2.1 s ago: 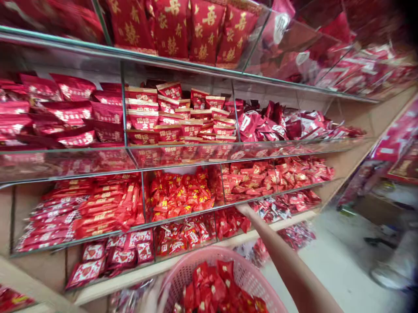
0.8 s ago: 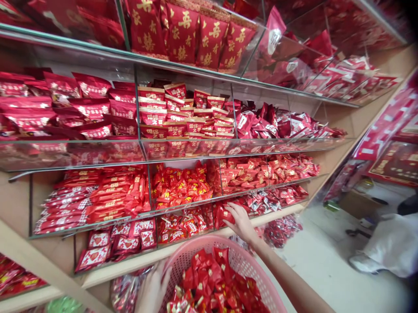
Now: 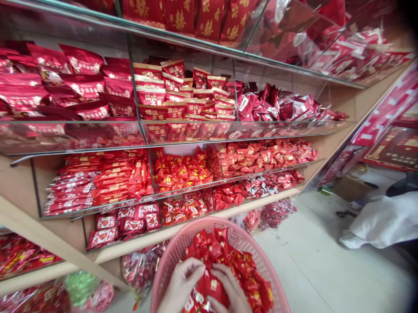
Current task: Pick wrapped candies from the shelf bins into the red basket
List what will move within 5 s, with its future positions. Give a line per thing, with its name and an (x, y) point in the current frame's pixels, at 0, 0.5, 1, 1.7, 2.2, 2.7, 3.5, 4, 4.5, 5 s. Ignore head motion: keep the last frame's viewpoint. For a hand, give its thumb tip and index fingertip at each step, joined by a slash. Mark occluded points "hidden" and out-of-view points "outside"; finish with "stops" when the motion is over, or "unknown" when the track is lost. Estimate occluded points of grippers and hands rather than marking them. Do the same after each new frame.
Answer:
red candy packet with gold label: (211, 284) (212, 273) (212, 271) hidden hidden hidden hidden hidden hidden hidden
red candy packet with gold label: hidden hidden hidden hidden hidden hidden (248, 203) (216, 245) (212, 258) (209, 270)
left hand: (205, 267)/(207, 272) (205, 258)/(206, 262) (200, 253)/(202, 254) (187, 230)/(190, 228) (187, 232)/(190, 231) stops
right hand: (212, 299)/(210, 272) (226, 270)/(221, 267) (229, 268)/(226, 272) (227, 234)/(227, 242) (224, 226)/(223, 233) (238, 200)/(239, 201) (251, 200)/(249, 203) (226, 235)/(227, 243) unknown

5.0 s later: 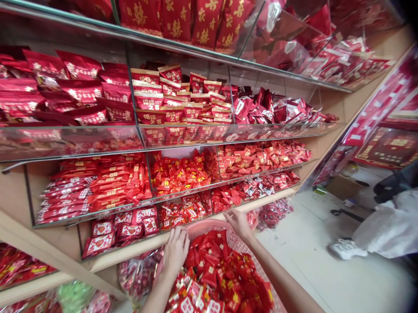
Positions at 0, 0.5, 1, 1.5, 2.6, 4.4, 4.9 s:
right hand: (225, 214)/(224, 217) (230, 204)/(230, 205) (234, 201)/(233, 205) (222, 230)/(221, 234) (224, 217)/(224, 221) unknown

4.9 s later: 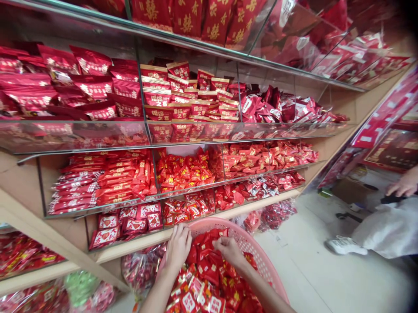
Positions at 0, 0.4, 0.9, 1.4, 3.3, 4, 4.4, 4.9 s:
red candy packet with gold label: hidden hidden (220, 193) (225, 204) hidden hidden hidden hidden
red candy packet with gold label: hidden hidden hidden hidden hidden hidden (235, 209) (191, 253)
left hand: (189, 234)/(192, 232) (189, 234)/(193, 232) (189, 234)/(193, 232) (189, 234)/(192, 233) (189, 234)/(193, 232) (189, 233)/(192, 232) (183, 227)/(185, 228) (179, 226)/(184, 228)
right hand: (214, 240)/(219, 250) (223, 207)/(223, 213) (218, 198)/(218, 202) (237, 204)/(236, 209) (228, 203)/(228, 207) unknown

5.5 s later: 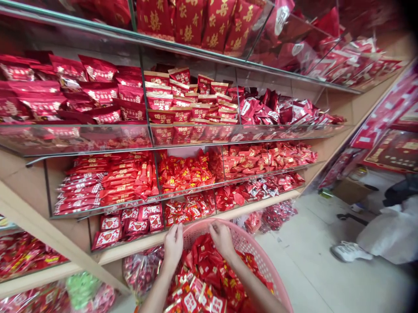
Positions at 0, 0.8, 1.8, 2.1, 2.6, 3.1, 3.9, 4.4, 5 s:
pink-red plastic basket: (223, 278) (225, 274) (221, 267) (222, 269) (225, 274) (224, 272) (221, 265) stops
red candy packet with gold label: hidden hidden (238, 198) (238, 198) (211, 228) (197, 243) hidden hidden hidden
right hand: (210, 225)/(209, 230) (218, 216)/(216, 210) (224, 193)/(222, 196) (228, 195)/(226, 197) (221, 228)/(220, 233) (201, 238)/(204, 246) (232, 207)/(233, 206) (237, 197)/(239, 201) (236, 195)/(239, 199)

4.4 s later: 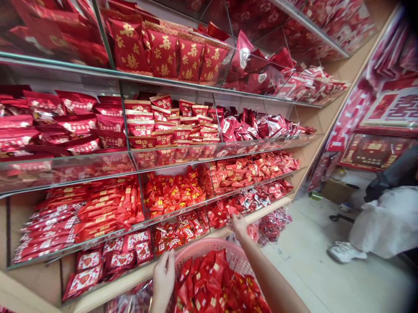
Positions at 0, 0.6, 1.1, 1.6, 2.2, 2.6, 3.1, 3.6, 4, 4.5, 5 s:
pink-red plastic basket: (218, 294) (220, 297) (222, 304) (222, 304) (221, 301) (221, 303) (224, 309) (226, 310) outside (226, 310) (224, 307)
red candy packet with gold label: (232, 210) (231, 210) (233, 224) (200, 256) hidden hidden hidden hidden hidden hidden hidden
red candy packet with gold label: hidden hidden hidden hidden (228, 214) (226, 215) (224, 246) (227, 273) hidden hidden hidden
right hand: (230, 212)/(233, 216) (229, 210)/(232, 214) (237, 230)/(238, 235) (208, 250)/(208, 255) (228, 215)/(228, 209) (228, 213)/(225, 214) (232, 243)/(230, 244) (233, 269)/(234, 276) (229, 274)/(234, 283) (224, 273)/(224, 273) (220, 225)/(222, 219)

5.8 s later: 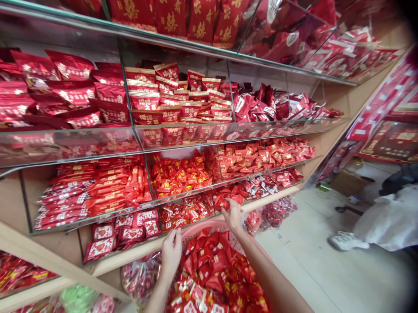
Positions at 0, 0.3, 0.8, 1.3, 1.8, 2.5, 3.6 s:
red candy packet with gold label: (233, 202) (224, 233) (223, 242) hidden hidden hidden hidden
right hand: (225, 208)/(226, 199) (228, 233)/(228, 222) (220, 245)/(219, 233) (249, 238)/(249, 237) (250, 240)/(250, 237) (230, 204)/(232, 203) (236, 203)/(234, 205)

